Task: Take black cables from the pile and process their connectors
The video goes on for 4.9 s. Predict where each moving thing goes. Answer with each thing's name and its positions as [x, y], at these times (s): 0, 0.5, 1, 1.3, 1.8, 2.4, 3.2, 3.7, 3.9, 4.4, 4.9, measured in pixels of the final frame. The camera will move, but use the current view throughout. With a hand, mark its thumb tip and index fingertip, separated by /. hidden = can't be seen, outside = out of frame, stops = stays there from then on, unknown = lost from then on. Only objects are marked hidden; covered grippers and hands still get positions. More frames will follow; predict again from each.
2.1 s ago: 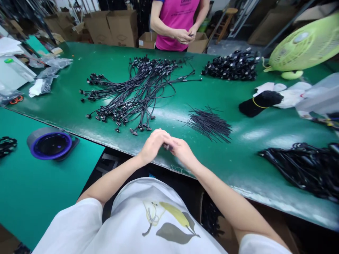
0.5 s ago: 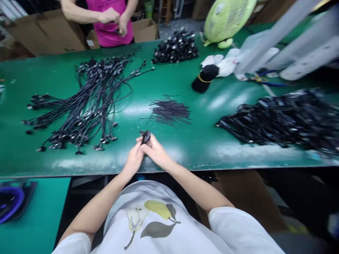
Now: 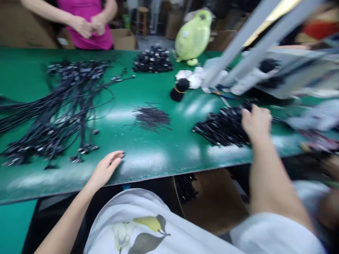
black cable: hidden hidden hidden [60, 92] [75, 84] [108, 155] [83, 156] [101, 154] [97, 162] [107, 173] [111, 176]
left hand: [120, 159]/[123, 154] [62, 127]/[60, 123] [82, 134]/[85, 130] [56, 124]/[59, 123] outside [91, 170]/[100, 173] [34, 168]/[56, 162] [86, 163]/[101, 171] [91, 162]/[100, 171] [116, 178]/[119, 175] [118, 183]/[118, 187]
right hand: [235, 104]/[230, 107] [168, 117]/[167, 121] [81, 104]/[74, 96] [59, 87]/[60, 90] [123, 73]/[123, 77] [111, 155]/[116, 151] [127, 170]/[135, 171] [104, 143]/[107, 150] [99, 149]/[105, 158] [87, 179]/[96, 163] [95, 165]/[106, 164]

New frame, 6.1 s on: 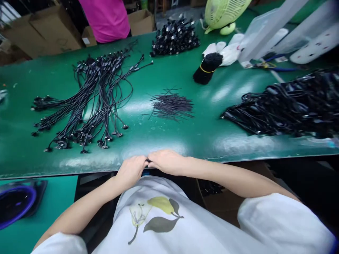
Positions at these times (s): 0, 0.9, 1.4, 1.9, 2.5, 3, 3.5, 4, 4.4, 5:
black cable: [147, 162] [140, 142] [142, 136] [132, 169] [135, 139] [129, 141] [126, 154] [133, 153] [135, 145] [158, 137]
black twist tie: hidden hidden [137, 140] hidden hidden [128, 143] [127, 154] [134, 154] hidden hidden
left hand: [146, 162]/[145, 166] [140, 143]/[143, 149] [141, 140]/[147, 136] [139, 159]/[138, 165] [136, 155]/[135, 138] [118, 136]/[135, 134] [117, 141]/[136, 148] [130, 160]/[137, 154] [141, 151]/[143, 144] [163, 145]/[162, 150]
right hand: [148, 164]/[152, 163] [173, 90]/[172, 93] [144, 145]/[143, 146] [139, 165]/[141, 162] [138, 147]/[138, 149] [129, 144]/[133, 148] [133, 154]/[134, 156] [136, 154]/[137, 158] [143, 151]/[146, 153] [159, 137]/[158, 128]

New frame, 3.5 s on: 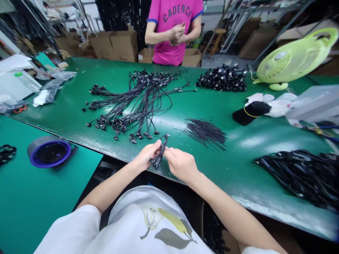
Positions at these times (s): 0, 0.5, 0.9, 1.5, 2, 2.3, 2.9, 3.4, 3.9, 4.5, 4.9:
black cable: [160, 152] [166, 154] [169, 148] [192, 150] outside hidden hidden hidden hidden hidden hidden
black cable: hidden hidden hidden hidden hidden hidden hidden [139, 114] [145, 81] [104, 115] [130, 151]
left hand: [160, 138]/[168, 151] [162, 159]/[168, 157] [174, 155]/[175, 151] [195, 159]/[190, 164] [178, 162]/[176, 159] [178, 163]/[178, 162] [133, 119]/[132, 115] [134, 120]/[139, 119] [107, 124]/[109, 131] [24, 151]/[31, 153] [123, 145]/[128, 142]
right hand: [167, 155]/[164, 157] [171, 156]/[167, 160] [176, 156]/[176, 160] [197, 150]/[193, 143] outside [327, 156]/[335, 148] unknown

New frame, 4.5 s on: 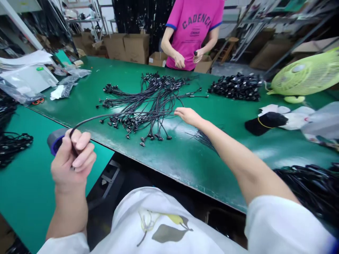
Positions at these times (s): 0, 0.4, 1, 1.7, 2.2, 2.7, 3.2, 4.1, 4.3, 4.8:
black cable: [127, 114] [148, 151] [155, 131] [159, 128] [167, 152] [162, 146] [158, 149] [169, 151] [172, 155] [179, 161]
left hand: [67, 140]/[70, 143] [143, 144]/[146, 142] [139, 133]/[145, 127] [127, 127]/[134, 123] [167, 152]/[169, 158] [157, 142]/[158, 150] [159, 145]/[160, 148] [165, 153]/[167, 153] [173, 161]/[174, 161] [182, 162]/[179, 170]
right hand: [175, 103]/[176, 110] [155, 148]/[157, 150] [189, 155]/[187, 156] [214, 141]/[210, 143] [173, 145]/[172, 145] [169, 149]/[166, 150] [163, 151]/[164, 156] [179, 145]/[171, 148] [177, 141]/[176, 144] [179, 139]/[180, 140]

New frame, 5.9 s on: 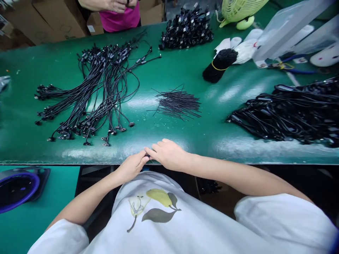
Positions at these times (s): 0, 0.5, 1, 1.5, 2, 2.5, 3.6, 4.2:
black cable: [148, 156] [142, 137] [141, 128] [138, 136] [136, 149] [132, 139] [138, 149] [147, 140]
black twist tie: hidden hidden [144, 132] [135, 142] hidden hidden [138, 150] [148, 140]
left hand: [148, 157]/[149, 162] [142, 142]/[143, 148] [140, 135]/[144, 135] [136, 144]/[141, 138] [140, 151]/[139, 138] [124, 130]/[137, 133] [138, 147]/[143, 135] [147, 144]/[143, 128]
right hand: [153, 156]/[150, 154] [162, 107]/[157, 108] [145, 130]/[144, 130] [140, 149]/[140, 149] [142, 153]/[145, 151] [132, 141]/[135, 145] [139, 150]/[142, 157] [158, 139]/[154, 132]

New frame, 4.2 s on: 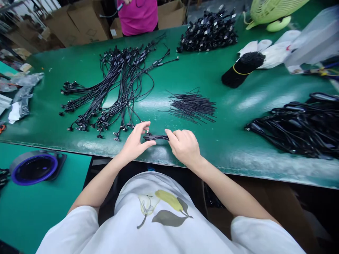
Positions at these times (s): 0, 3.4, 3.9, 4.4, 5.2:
black cable: hidden [125, 85] [122, 29] [154, 22] [133, 127]
left hand: [156, 142]/[154, 126] [124, 86]/[127, 87] [112, 81]/[117, 83] [103, 73]/[108, 75] [108, 124]/[121, 130]

